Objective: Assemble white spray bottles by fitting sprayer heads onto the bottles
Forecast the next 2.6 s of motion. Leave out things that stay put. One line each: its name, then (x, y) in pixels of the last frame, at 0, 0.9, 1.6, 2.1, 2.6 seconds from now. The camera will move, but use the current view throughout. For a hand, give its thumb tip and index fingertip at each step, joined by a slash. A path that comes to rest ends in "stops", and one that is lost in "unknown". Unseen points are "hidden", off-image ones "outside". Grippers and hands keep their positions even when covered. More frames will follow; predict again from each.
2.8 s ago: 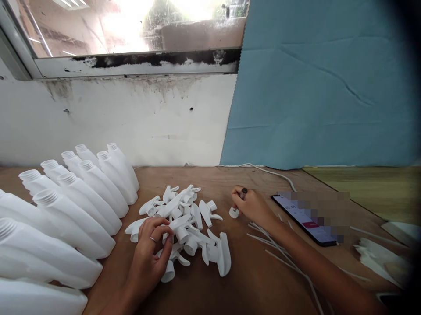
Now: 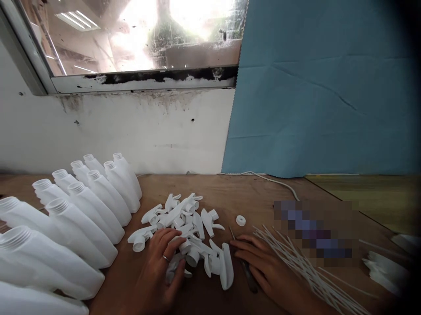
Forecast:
small dark-handled screwdriver: (246, 267) (241, 256) stops
white trigger sprayer head: (183, 242) (183, 242) (182, 244) (214, 274) (211, 283)
left hand: (178, 259)/(185, 241) (176, 253)/(182, 239) (179, 253)/(188, 238) (207, 285)/(202, 263) (218, 301)/(220, 277)
right hand: (251, 260)/(232, 256) (246, 237)/(237, 224) (250, 235)/(239, 219) (249, 245)/(243, 239) (233, 302)/(217, 296)

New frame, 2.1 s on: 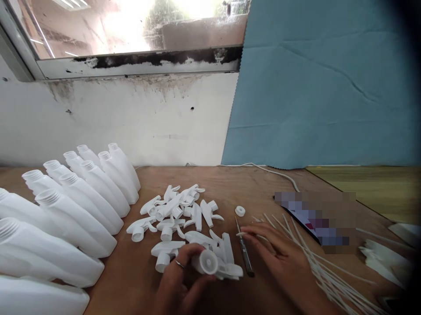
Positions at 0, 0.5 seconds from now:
white trigger sprayer head: (214, 265) (211, 274)
left hand: (206, 273)/(202, 252) (217, 288)/(220, 266)
right hand: (249, 235)/(243, 229) (232, 289)/(216, 285)

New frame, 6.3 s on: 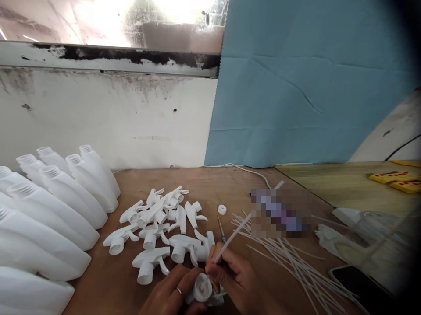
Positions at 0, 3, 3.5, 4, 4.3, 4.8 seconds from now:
white trigger sprayer head: (205, 290) (251, 225) (275, 211) (295, 206) (307, 203) (235, 245)
thin translucent dip tube: (233, 236) (211, 225) (217, 226) (232, 225) (241, 224) hidden
white plastic bottle: hidden hidden hidden (144, 256) (146, 258) (164, 274)
right hand: (208, 264)/(214, 277) (257, 223)/(250, 216) (283, 207)/(276, 205) unknown

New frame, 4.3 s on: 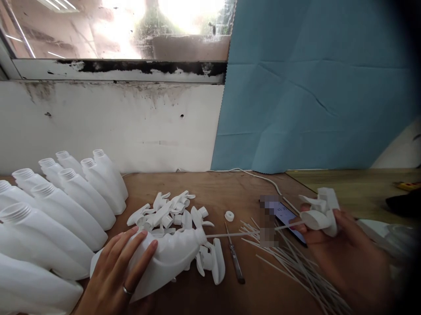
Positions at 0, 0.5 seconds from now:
white trigger sprayer head: (322, 213) (243, 255)
white plastic bottle: (153, 262) (170, 280)
left hand: (145, 271)/(158, 245) (163, 301)/(174, 264)
right hand: (328, 206)/(327, 208) (245, 251)/(239, 239)

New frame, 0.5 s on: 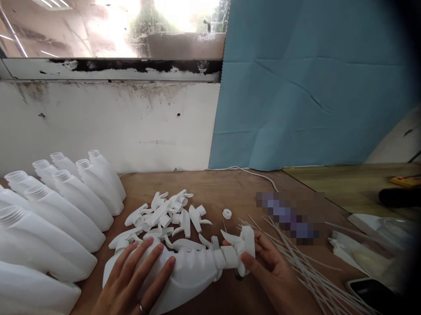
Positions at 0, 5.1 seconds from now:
white trigger sprayer head: (240, 251) (234, 134)
white plastic bottle: (168, 278) (223, 167)
right hand: (241, 247)/(236, 236) (222, 166)/(225, 161)

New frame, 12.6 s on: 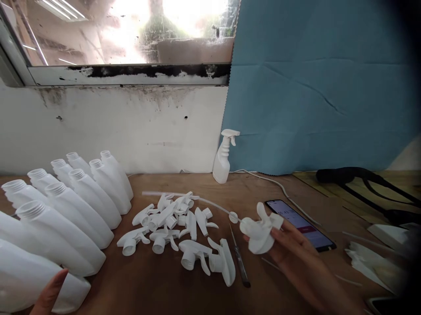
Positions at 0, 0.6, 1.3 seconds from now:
white trigger sprayer head: (260, 232) (293, 222) (307, 221)
thin translucent dip tube: (194, 198) (240, 205) (244, 212)
right hand: (270, 225)/(264, 217) (300, 210)/(292, 210) (311, 214)/(309, 211)

